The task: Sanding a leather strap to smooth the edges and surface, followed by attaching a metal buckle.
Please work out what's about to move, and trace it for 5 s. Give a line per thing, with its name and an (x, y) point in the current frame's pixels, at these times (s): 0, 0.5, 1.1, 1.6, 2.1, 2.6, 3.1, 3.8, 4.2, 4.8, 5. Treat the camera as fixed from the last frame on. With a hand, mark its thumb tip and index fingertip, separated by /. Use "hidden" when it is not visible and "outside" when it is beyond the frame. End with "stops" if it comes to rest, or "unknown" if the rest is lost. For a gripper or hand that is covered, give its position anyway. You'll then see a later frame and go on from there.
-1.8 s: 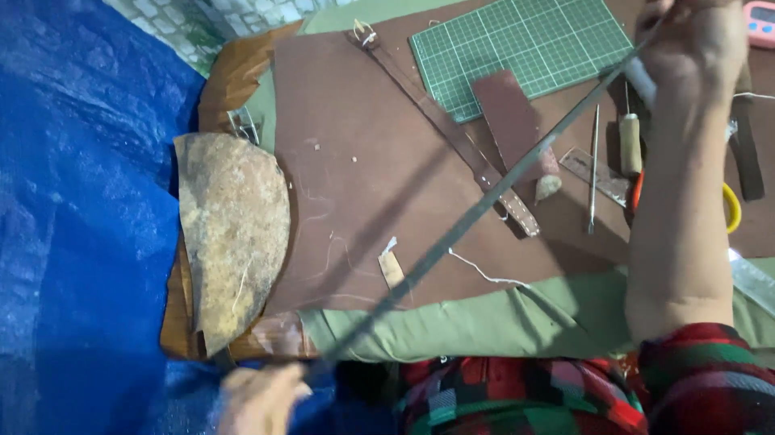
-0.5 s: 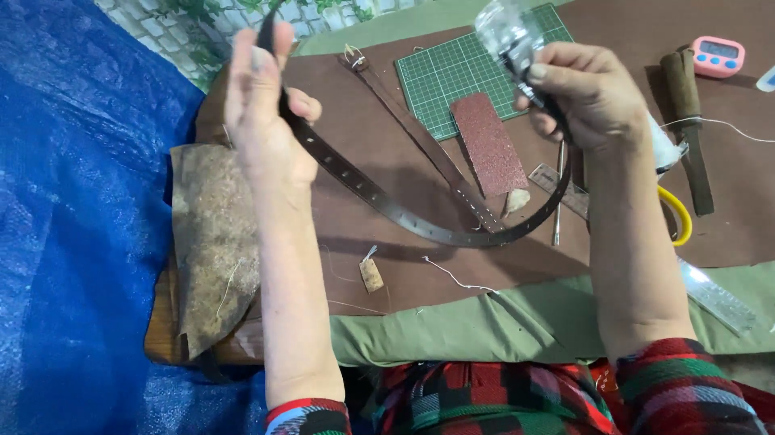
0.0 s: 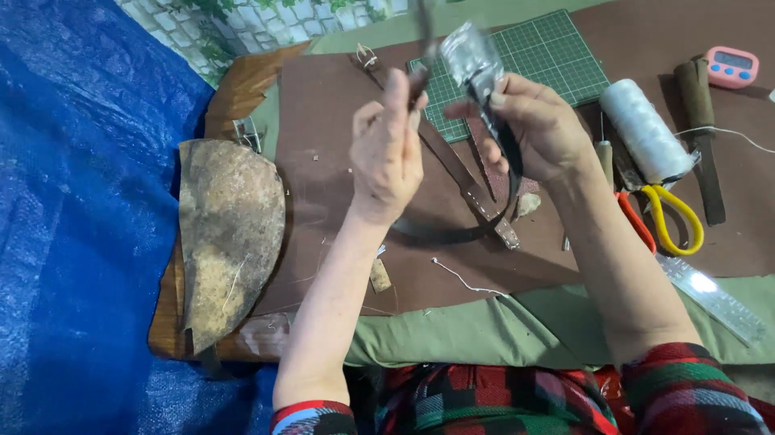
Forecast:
black leather belt with plastic-wrapped buckle: (418, 232) (411, 227) (405, 217) (403, 220) (360, 208) (364, 209) (365, 214) (256, 149) (99, 104) (160, 234) (159, 234)
left hand: (417, 110)/(396, 86) (394, 127)/(399, 111) (361, 152)/(352, 126) (391, 149)/(400, 142) (308, 132)/(319, 104) (324, 143)/(336, 116) (352, 148)/(346, 120) (213, 115)/(202, 85) (179, 196)/(170, 183) (289, 244)/(270, 207) (292, 248)/(268, 208)
right hand: (491, 103)/(488, 104) (516, 87)/(454, 131) (444, 162)/(448, 151) (437, 135)/(418, 160) (444, 161)/(443, 180) (435, 170)/(426, 186) (427, 195)/(423, 190) (456, 130)/(448, 136) (458, 128)/(463, 133) (455, 147)/(463, 142) (449, 158)/(460, 146)

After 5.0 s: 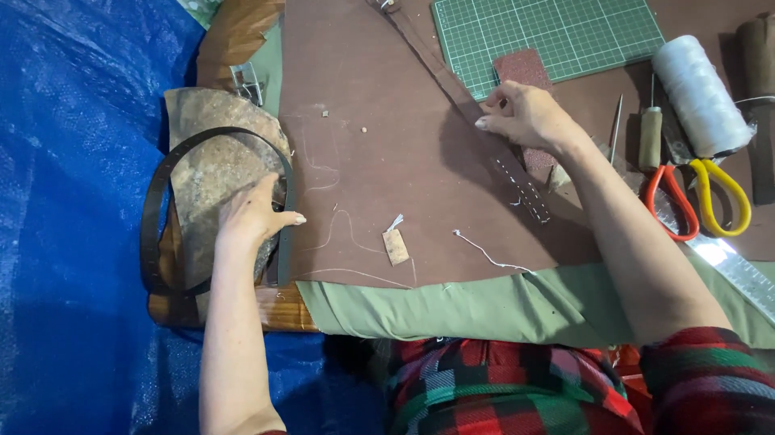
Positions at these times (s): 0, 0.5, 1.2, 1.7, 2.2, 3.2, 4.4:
black leather belt with plastic-wrapped buckle: (154, 199) (157, 196) (153, 211) (153, 211) (163, 198) (185, 162) (185, 162)
brown stitched leather strap with buckle: (466, 106) (466, 106) (461, 113) (465, 110) (463, 117) (447, 53) (419, 60)
left hand: (302, 218)/(274, 172) (308, 209)/(276, 167) (332, 166)/(284, 124) (342, 187)/(309, 140) (325, 194)/(323, 172) (430, 83)/(429, 72) (373, 72)/(379, 69)
right hand: (480, 122)/(492, 110) (481, 136)/(488, 106) (478, 136)/(482, 127) (478, 140)/(481, 130) (477, 140)/(482, 131) (465, 151)/(467, 147) (475, 178)/(466, 171)

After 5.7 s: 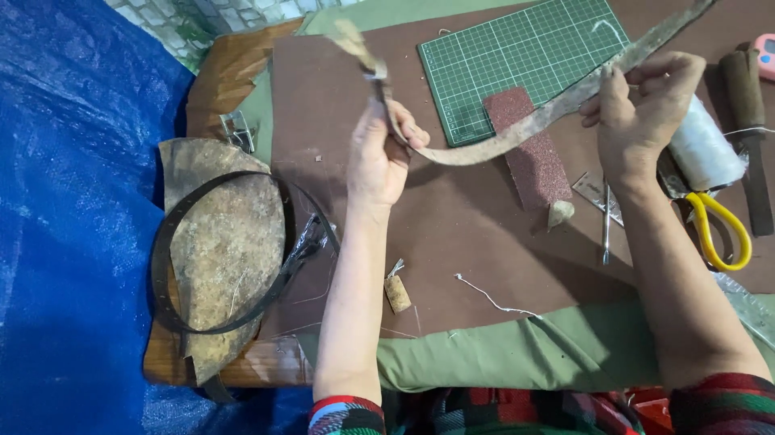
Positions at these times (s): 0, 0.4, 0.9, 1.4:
brown stitched leather strap with buckle: (484, 150) (476, 182) (459, 177) (456, 182)
left hand: (382, 107)/(404, 119) (447, 138)/(457, 142) (449, 150)/(462, 126) (451, 164)/(467, 148)
right hand: (612, 61)/(646, 74) (559, 122)/(558, 92) (560, 110)/(548, 119) (548, 146)/(556, 160)

